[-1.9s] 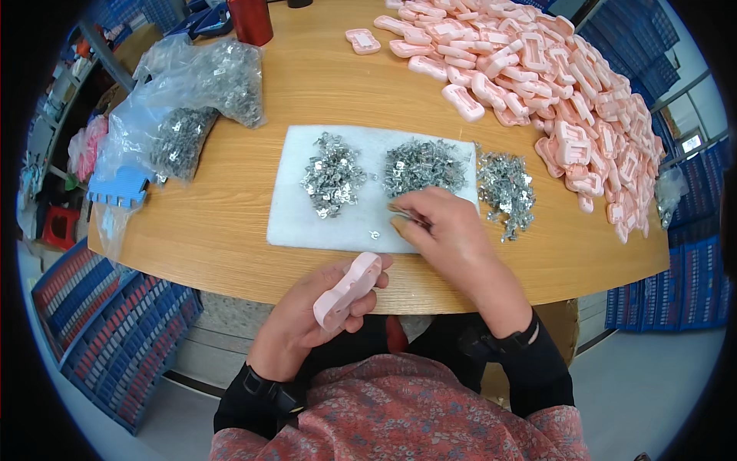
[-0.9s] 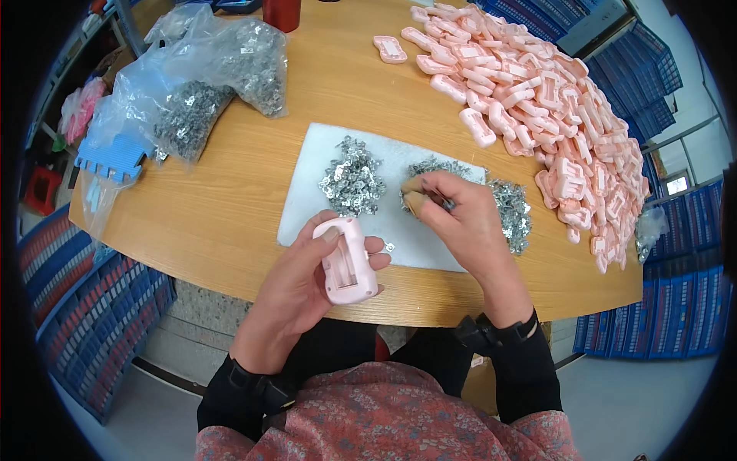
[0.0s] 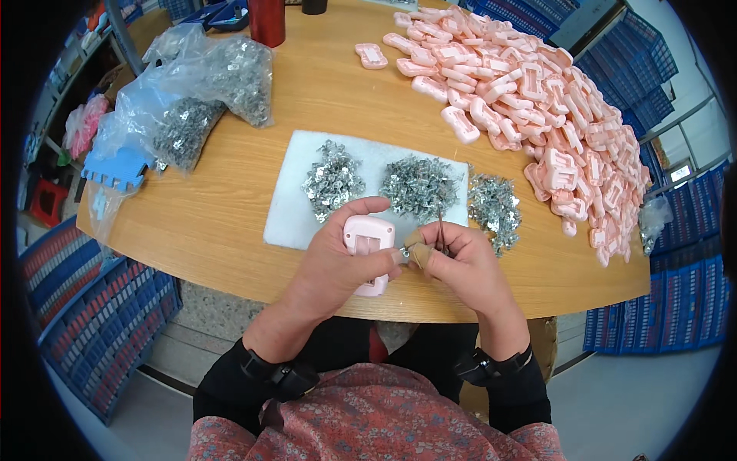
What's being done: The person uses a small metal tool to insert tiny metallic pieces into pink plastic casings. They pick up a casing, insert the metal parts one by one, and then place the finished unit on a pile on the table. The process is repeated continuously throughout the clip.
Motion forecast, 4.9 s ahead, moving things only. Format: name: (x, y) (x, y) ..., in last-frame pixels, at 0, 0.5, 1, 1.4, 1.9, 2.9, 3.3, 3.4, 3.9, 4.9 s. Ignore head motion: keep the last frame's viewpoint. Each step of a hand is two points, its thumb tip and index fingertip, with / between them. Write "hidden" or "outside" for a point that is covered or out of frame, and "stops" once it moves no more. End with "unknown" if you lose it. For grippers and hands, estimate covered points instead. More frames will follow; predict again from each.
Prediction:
pink plastic casing: (368, 254) (377, 258) (395, 280) (396, 288) (398, 288) (415, 301) (404, 296) (378, 285) (372, 291) (510, 353)
thin metal tool: (441, 234) (447, 231) (434, 260) (427, 260) (447, 250) (460, 250) (474, 252) (465, 262) (441, 256) (554, 354)
left hand: (397, 255)/(384, 205) (393, 244)/(390, 213) (395, 239)/(406, 221) (399, 244)/(408, 228) (397, 244)/(413, 236) (408, 284)/(423, 257) (406, 276)/(417, 261) (389, 262)/(412, 254) (384, 261)/(414, 249) (474, 294)/(480, 288)
right hand: (416, 254)/(410, 249) (429, 249)/(422, 253) (425, 271)/(431, 253) (425, 271)/(429, 255) (427, 263)/(430, 250) (431, 267)/(422, 266) (438, 262)/(429, 253) (432, 268)/(429, 251) (407, 273)/(402, 270) (543, 350)/(539, 347)

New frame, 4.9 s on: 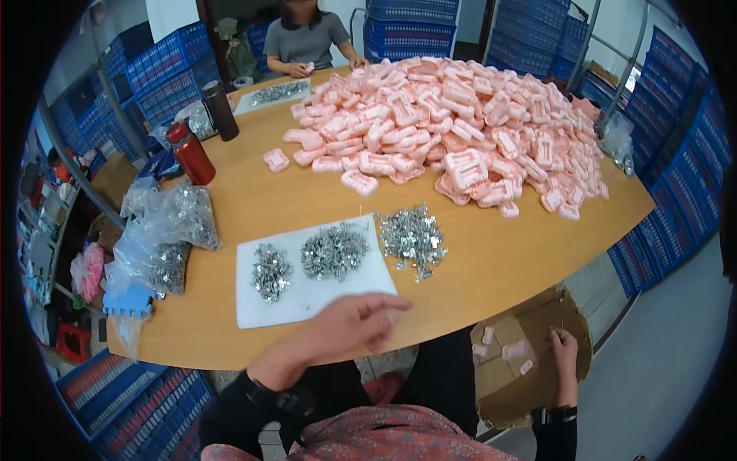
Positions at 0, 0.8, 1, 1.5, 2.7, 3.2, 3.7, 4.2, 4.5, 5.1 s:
pink plastic casing: (359, 182) (340, 191) (326, 192) (314, 190) (390, 349) (363, 349) (339, 320) (342, 311) (341, 310) (335, 284)
thin metal tool: (562, 330) (505, 293) (499, 298) (489, 315) (425, 312) (417, 270) (402, 279) (379, 301) (399, 297) (384, 296)
double metal contact plate: hidden hidden hidden hidden (393, 266) (393, 266) (390, 287) (361, 309) (364, 308) (361, 314)
left hand: (392, 318)/(406, 311) (352, 202)/(334, 195) (341, 206)/(321, 202) (315, 199)/(305, 172) (393, 371)/(381, 307) (368, 343)/(384, 326) (348, 318)/(361, 294) (357, 309)/(357, 284) (357, 309)/(353, 280) (309, 271)/(322, 249)
right hand: (547, 332)/(544, 331) (517, 280)/(470, 298) (505, 288)/(464, 301) (485, 317)/(455, 322) (405, 330)/(400, 316) (412, 279)/(411, 268) (403, 287)/(401, 278) (381, 312)/(382, 298) (377, 313)/(375, 308) (367, 313)/(359, 311)

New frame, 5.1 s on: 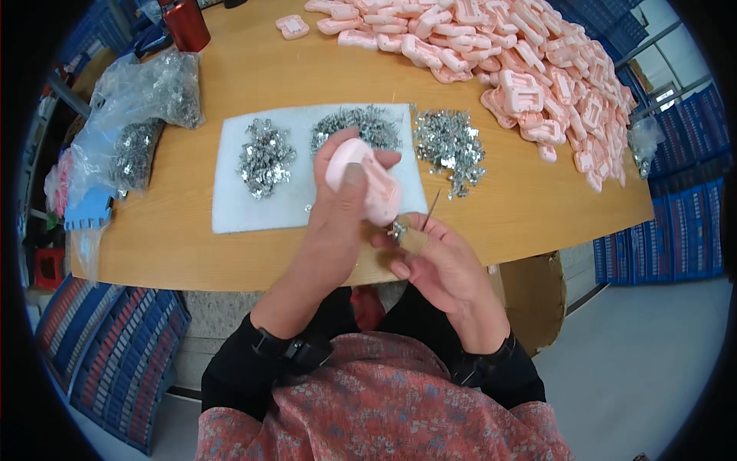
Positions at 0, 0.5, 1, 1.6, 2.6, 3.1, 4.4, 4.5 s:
pink plastic casing: (364, 182) (392, 233) (380, 242) stops
thin metal tool: (430, 212) (458, 230) (458, 230) (417, 218) (405, 232) (415, 216) stops
double metal contact plate: (396, 230) (424, 252) (419, 236) (389, 216) (388, 221) (389, 215) hidden hidden
left hand: (342, 158)/(355, 131) (379, 236)/(393, 226) (372, 201)/(404, 209) (369, 199)/(398, 207) (373, 204)/(398, 210) (371, 201)/(400, 211) stops
right hand: (404, 230)/(390, 224) (438, 256)/(427, 247) (434, 245)/(429, 233) (409, 226)/(408, 213) (412, 230)/(411, 217) (413, 230)/(415, 215) (411, 237)/(411, 215) (414, 236)/(414, 213)

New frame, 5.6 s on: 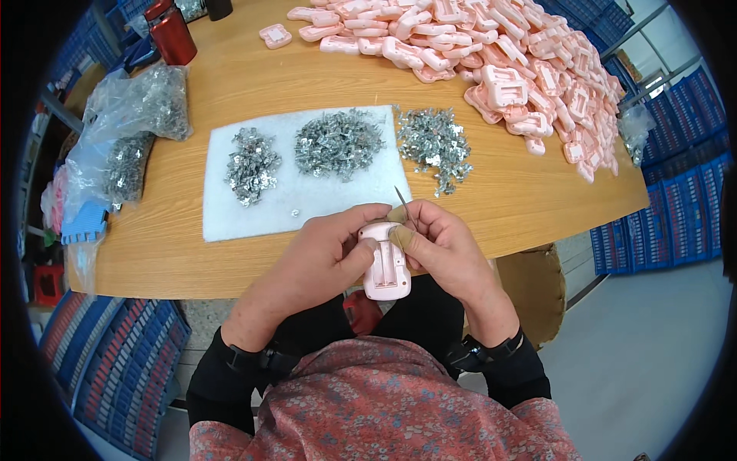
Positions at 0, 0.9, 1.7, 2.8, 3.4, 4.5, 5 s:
pink plastic casing: (385, 260) (324, 229) (282, 280) (241, 253) stops
thin metal tool: (407, 210) hidden (334, 201) hidden (353, 193) hidden hidden
small metal contact piece: (295, 212) (295, 212) (295, 212) (299, 208) hidden (310, 205) (310, 202)
left hand: (368, 240)/(384, 217) (338, 209)/(353, 194) (276, 260)/(310, 241) (243, 239)/(250, 211) stops
right hand: (395, 231)/(389, 224) (347, 296)/(339, 247) (332, 210)/(323, 194) (337, 217)/(316, 205) (364, 197)/(345, 181) (368, 224)/(326, 204) (355, 216)/(328, 200)

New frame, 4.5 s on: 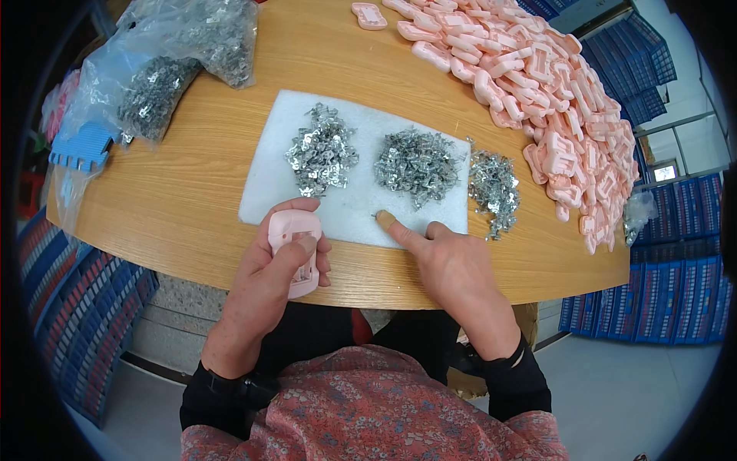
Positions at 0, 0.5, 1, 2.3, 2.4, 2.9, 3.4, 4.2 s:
pink plastic casing: (295, 252) (295, 251) (295, 252) (290, 255) (289, 253) (293, 254) (292, 252) (328, 237)
thin metal tool: hidden hidden (402, 233) (412, 213) (401, 206) (378, 197) (355, 191) (377, 213)
left hand: (310, 237)/(314, 204) (308, 237)/(317, 204) (311, 235)/(315, 204) (306, 240)/(311, 207) (305, 240)/(308, 205) (308, 240)/(312, 207) (307, 239)/(311, 206) (350, 228)/(350, 195)
right hand: (426, 251)/(391, 219) (417, 241)/(395, 216) (418, 238)/(397, 211) (421, 226)/(414, 209) (407, 221)/(398, 201) (387, 215)/(377, 187) (358, 200)/(358, 185) (375, 238)/(370, 233)

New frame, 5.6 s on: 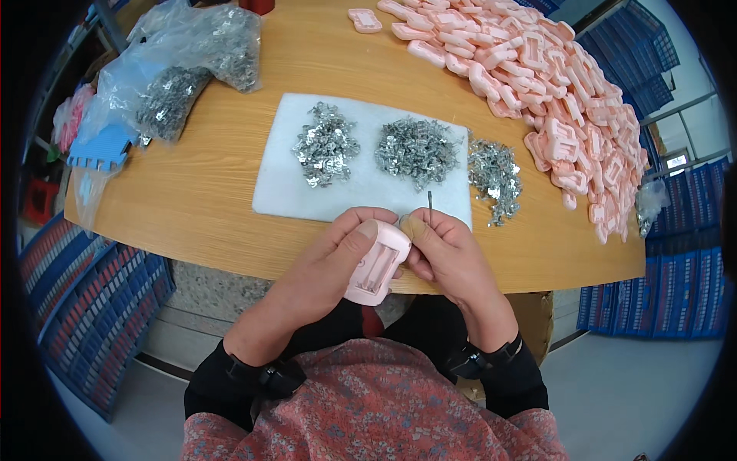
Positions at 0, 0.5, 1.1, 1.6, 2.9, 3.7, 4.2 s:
pink plastic casing: (375, 262) (386, 264) (360, 256) (349, 266) (372, 239) (405, 227) (397, 219)
thin metal tool: (431, 210) (427, 216) (451, 218) (428, 219) (456, 193) (472, 209) hidden
left hand: (366, 218)/(389, 215) (386, 247)/(388, 217) (367, 233)/(388, 224) (355, 233)/(386, 233) (358, 199)/(377, 195) (419, 213)/(419, 203) (408, 204)/(412, 169)
right hand: (408, 221)/(400, 237) (409, 225)/(401, 244) (420, 224)/(402, 233) (389, 241)/(396, 234) (450, 201)/(452, 187) (440, 222)/(434, 220) (466, 211)/(462, 209)

